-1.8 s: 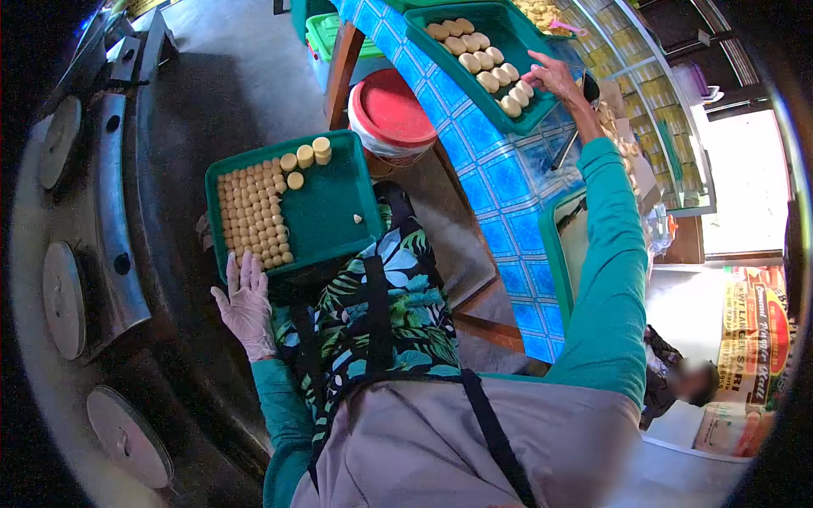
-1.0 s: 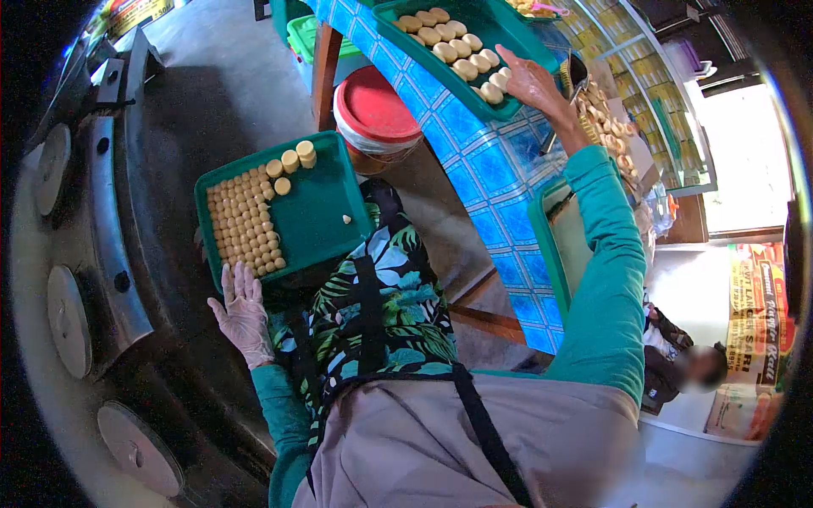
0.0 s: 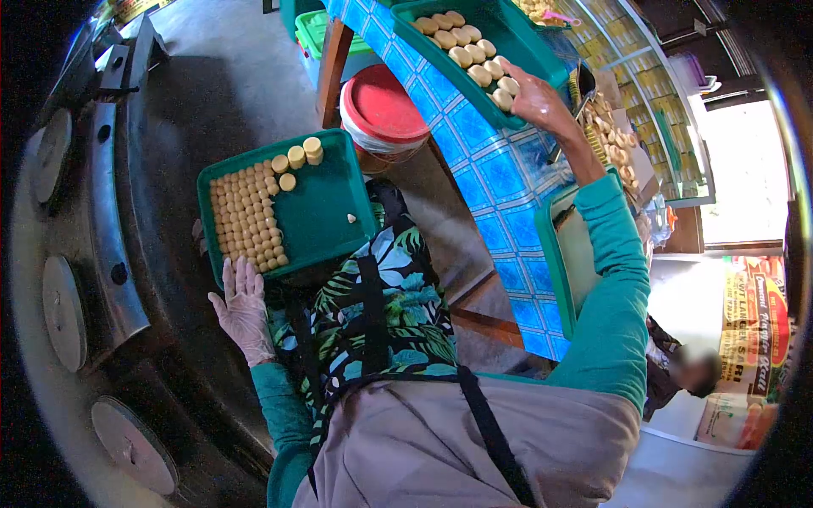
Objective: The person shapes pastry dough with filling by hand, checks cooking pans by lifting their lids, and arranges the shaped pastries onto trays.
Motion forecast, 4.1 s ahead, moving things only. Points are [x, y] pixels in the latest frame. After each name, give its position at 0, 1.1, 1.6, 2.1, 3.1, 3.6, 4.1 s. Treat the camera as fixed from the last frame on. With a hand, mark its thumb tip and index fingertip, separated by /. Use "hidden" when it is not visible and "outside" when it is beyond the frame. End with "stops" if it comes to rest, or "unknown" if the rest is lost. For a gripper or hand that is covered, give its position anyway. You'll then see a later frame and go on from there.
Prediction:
right hand: [506, 95]/[501, 57] [504, 100]/[500, 64] [497, 93]/[496, 58] [491, 85]/[485, 51] [525, 83]/[523, 58] [279, 153]/[260, 149] [269, 191]/[261, 188]

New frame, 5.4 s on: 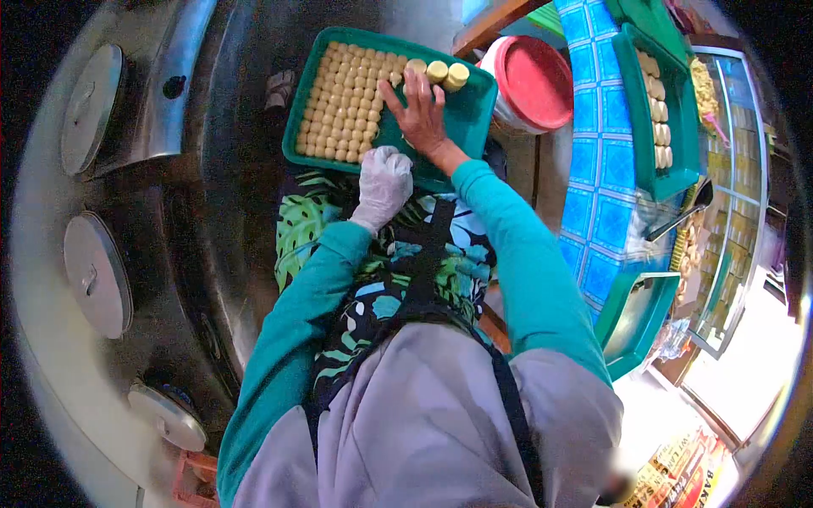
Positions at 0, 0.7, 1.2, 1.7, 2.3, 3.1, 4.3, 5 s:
round yellow filling disc: [413, 89] [413, 89] [413, 89] [413, 89] [413, 89] [413, 89] [414, 90] [414, 135]
left hand: [404, 170]/[407, 164] [397, 170]/[398, 165] [405, 152]/[401, 123] [427, 171]/[420, 136] [429, 157]/[425, 128] [423, 172]/[411, 141] [400, 142]/[393, 140] [399, 134]/[391, 134]
right hand: [403, 101]/[384, 80] [387, 104]/[369, 83] [438, 136]/[420, 120] [444, 157]/[428, 140] [453, 146]/[430, 130] [437, 139]/[418, 122] [408, 95]/[418, 86] [422, 138]/[422, 127]

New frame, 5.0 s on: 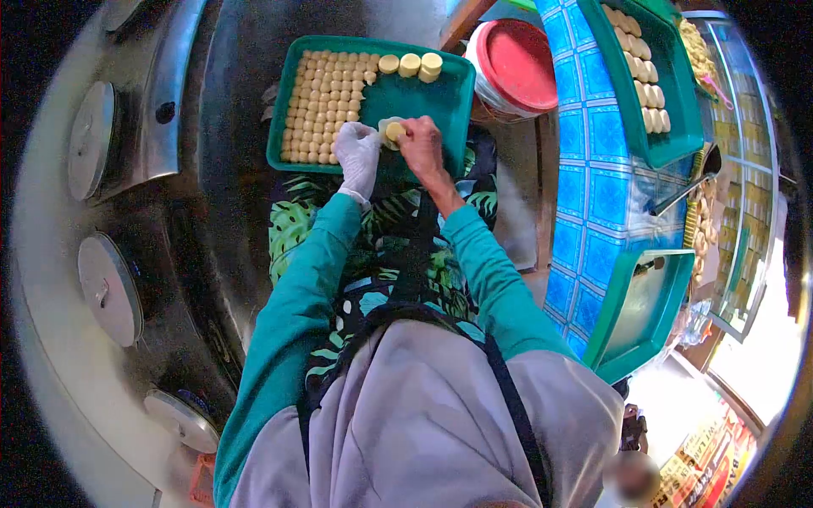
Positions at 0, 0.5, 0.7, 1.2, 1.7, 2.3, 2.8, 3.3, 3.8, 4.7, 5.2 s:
pale pastry dough piece: [389, 135] [388, 131] [392, 130] [398, 130] [392, 126] [404, 153] [403, 172] [407, 163] [412, 166] [412, 165] [405, 166]
left hand: [378, 132]/[371, 132] [376, 132]/[376, 128] [379, 142]/[382, 138] [394, 121]/[396, 119] [387, 115]/[386, 110] [403, 136]/[408, 123] [408, 155]/[404, 130] [406, 148]/[411, 138] [410, 147]/[415, 142] [404, 157]/[413, 152] [407, 156]/[407, 150]
right hand: [402, 133]/[400, 121] [389, 134]/[391, 124] [392, 130]/[396, 124] [408, 127]/[404, 116] [398, 125]/[396, 119] [417, 138]/[411, 128] [420, 164]/[413, 148] [434, 154]/[412, 142] [439, 148]/[408, 137] [421, 162]/[416, 151] [419, 174]/[419, 164]

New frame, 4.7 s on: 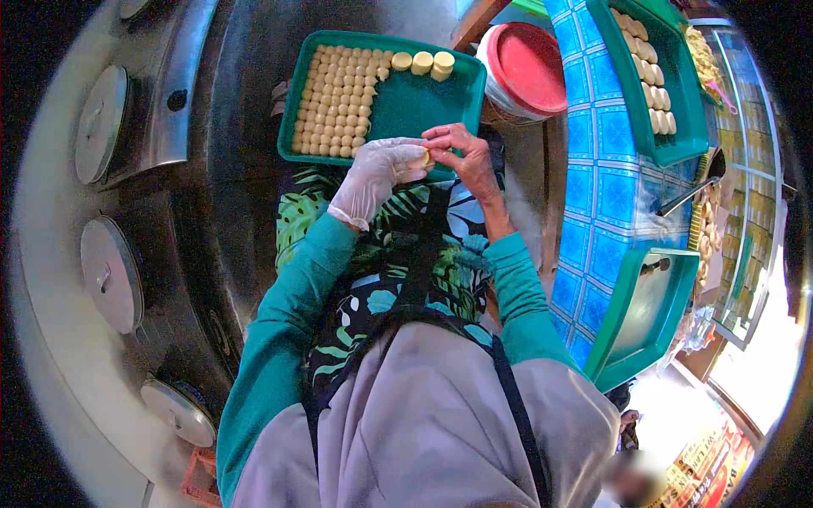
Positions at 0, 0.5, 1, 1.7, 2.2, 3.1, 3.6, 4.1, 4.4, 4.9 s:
pale pastry dough piece: [423, 159] [416, 160] [422, 153] [417, 149] [420, 150] [423, 155] [400, 145] [407, 138] [409, 143] [413, 141]
left hand: [416, 151]/[425, 147] [418, 150]/[419, 144] [420, 144]/[426, 139] [412, 138]/[424, 137] [422, 151]/[426, 142] [422, 150]/[423, 145] [400, 132]/[405, 123] [404, 133]/[409, 124] [409, 137]/[415, 127] [395, 120]/[419, 114]
right hand: [432, 156]/[428, 145] [430, 167]/[431, 157] [436, 155]/[439, 146] [433, 160]/[433, 143] [429, 158]/[432, 148] [430, 143]/[434, 148] [458, 132]/[461, 129] [436, 141]/[431, 135] [422, 140]/[416, 133] [434, 150]/[426, 109]

